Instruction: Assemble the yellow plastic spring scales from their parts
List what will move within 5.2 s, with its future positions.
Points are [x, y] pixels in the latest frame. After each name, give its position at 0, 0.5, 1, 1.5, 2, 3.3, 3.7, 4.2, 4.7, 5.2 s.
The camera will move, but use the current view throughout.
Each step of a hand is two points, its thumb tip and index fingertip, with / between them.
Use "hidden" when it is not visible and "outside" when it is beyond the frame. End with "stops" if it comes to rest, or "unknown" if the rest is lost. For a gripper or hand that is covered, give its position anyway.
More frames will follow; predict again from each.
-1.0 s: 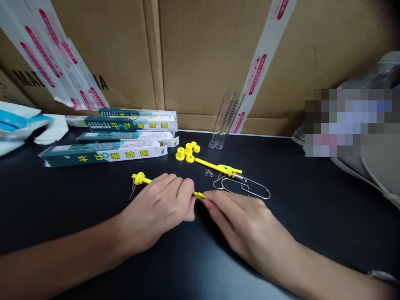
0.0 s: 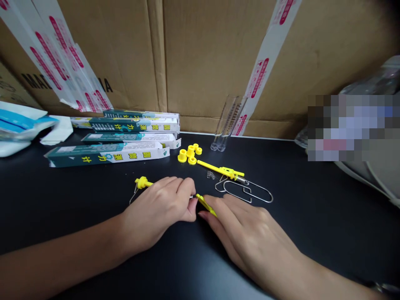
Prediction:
yellow scale rod with spring and hook: [164, 189] [166, 191] [175, 188] [168, 193] [176, 211] [174, 190] [177, 194] [179, 200] [180, 208] [179, 209]
short yellow slotted stem: [209, 208] [210, 205] [221, 197] [217, 200] [216, 203] [218, 191] [222, 188] [226, 185] [226, 190] [228, 199]
left hand: [188, 195]/[188, 203] [190, 199]/[191, 200] [197, 184]/[202, 187] [198, 185]/[199, 194] [200, 184]/[200, 192] [201, 191]/[206, 187] [203, 201]/[206, 191] [202, 194]/[202, 204] [206, 199]/[203, 216] [203, 199]/[197, 213]
right hand: [206, 213]/[203, 213] [208, 203]/[206, 215] [211, 195]/[204, 205] [207, 201]/[200, 210] [205, 205]/[199, 216] [210, 193]/[209, 211] [211, 187]/[210, 204] [216, 186]/[216, 207] [216, 193]/[218, 212] [216, 195]/[209, 200]

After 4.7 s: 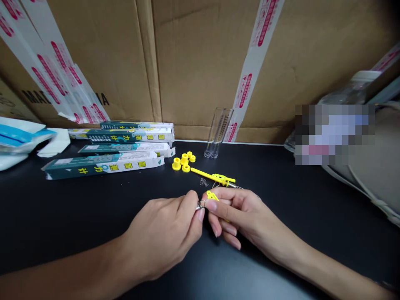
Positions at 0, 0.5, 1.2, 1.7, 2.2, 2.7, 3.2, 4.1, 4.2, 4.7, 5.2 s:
yellow scale rod with spring and hook: [173, 217] [172, 218] [171, 219] [172, 219] [174, 221] [174, 223] [174, 224] [172, 221] [172, 223] [173, 227] [170, 226]
short yellow slotted stem: [214, 198] [216, 207] [215, 204] [217, 203] [219, 203] [220, 204] [219, 205] [220, 198] [220, 196] stops
left hand: [197, 207]/[194, 224] [194, 207]/[190, 221] [195, 209]/[189, 223] [194, 207]/[189, 226] [196, 212]/[189, 228] [192, 212]/[190, 225] [191, 213]/[190, 226] [205, 188]/[202, 192] [209, 192]/[204, 195] [217, 201]/[207, 197] [211, 196]/[204, 195]
right hand: [204, 201]/[207, 220] [204, 204]/[200, 208] [202, 208]/[201, 217] [200, 206]/[204, 217] [203, 207]/[205, 213] [203, 210]/[215, 217] [200, 209]/[218, 218] [205, 194]/[206, 206] [206, 193]/[206, 206] [209, 193]/[207, 208] [216, 193]/[200, 195]

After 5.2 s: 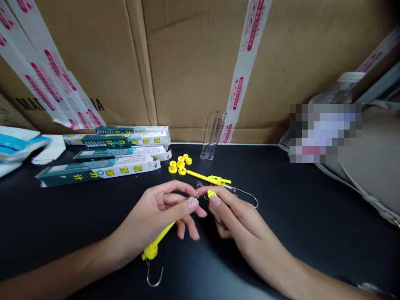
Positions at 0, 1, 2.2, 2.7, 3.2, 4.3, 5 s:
short yellow slotted stem: [213, 197] [212, 208] [212, 210] [211, 210] [209, 208] [204, 211] [209, 200]
left hand: [205, 199]/[199, 198] [199, 204]/[193, 205] [200, 213]/[194, 211] [199, 212]/[194, 211] [198, 210]/[193, 211] [197, 207]/[193, 212] [199, 202]/[193, 203]
right hand: [210, 196]/[196, 198] [205, 209]/[202, 209] [204, 213]/[204, 215] [204, 212]/[205, 222] [204, 209]/[203, 216] [202, 210]/[202, 221] [203, 198]/[205, 205]

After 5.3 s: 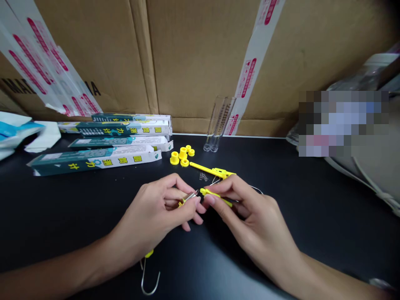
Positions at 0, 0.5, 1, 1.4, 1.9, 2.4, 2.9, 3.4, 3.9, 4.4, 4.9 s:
yellow scale rod with spring and hook: [166, 223] [167, 224] [166, 225] [165, 227] [165, 228] [167, 225] [169, 221] [170, 214] [169, 214] [166, 218] [164, 219]
left hand: [203, 199]/[194, 201] [203, 200]/[192, 201] [199, 204]/[192, 208] [198, 204]/[193, 210] [197, 207]/[194, 212] [197, 202]/[192, 204] [201, 202]/[195, 199] [206, 204]/[194, 196] [200, 196]/[194, 197] [197, 198]/[191, 198] [196, 197]/[189, 198]
right hand: [209, 197]/[208, 201] [207, 198]/[207, 200] [206, 199]/[203, 202] [206, 199]/[200, 203] [205, 198]/[200, 203] [204, 199]/[200, 203] [206, 195]/[196, 192] [202, 196]/[200, 204] [202, 194]/[198, 200] [202, 194]/[197, 196] [208, 194]/[199, 189]

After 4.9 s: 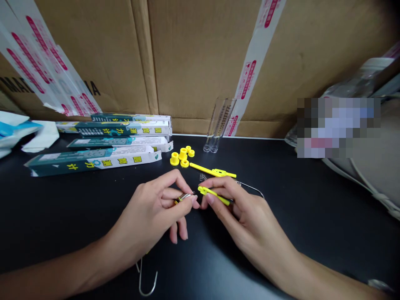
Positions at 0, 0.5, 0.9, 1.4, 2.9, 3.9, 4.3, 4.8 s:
yellow scale rod with spring and hook: [164, 220] [164, 221] [164, 222] [164, 225] stops
left hand: [197, 198]/[189, 199] [197, 199]/[188, 203] [198, 198]/[188, 203] [200, 203]/[189, 205] [197, 206]/[186, 207] [196, 204]/[187, 204] [197, 207]/[186, 206] [200, 205]/[189, 202]
right hand: [208, 195]/[199, 190] [208, 200]/[197, 196] [206, 203]/[203, 206] [207, 200]/[196, 204] [207, 200]/[196, 198] [208, 197]/[194, 200] [207, 198]/[192, 202] [206, 193]/[196, 197]

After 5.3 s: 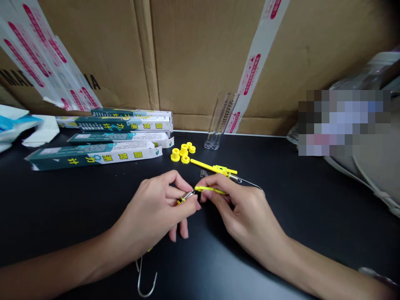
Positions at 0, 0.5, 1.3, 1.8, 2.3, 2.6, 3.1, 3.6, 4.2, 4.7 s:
yellow scale rod with spring and hook: [166, 220] [166, 219] [166, 217] [166, 215] [166, 216] [166, 217] [165, 218] [165, 218] [165, 219] [162, 210]
left hand: [197, 202]/[190, 197] [197, 201]/[190, 198] [197, 196]/[189, 196] [200, 193]/[187, 193] [198, 194]/[186, 195] [198, 194]/[185, 196] [200, 194]/[185, 198] [199, 196]/[185, 199] [197, 198]/[187, 201] [192, 186]/[186, 194]

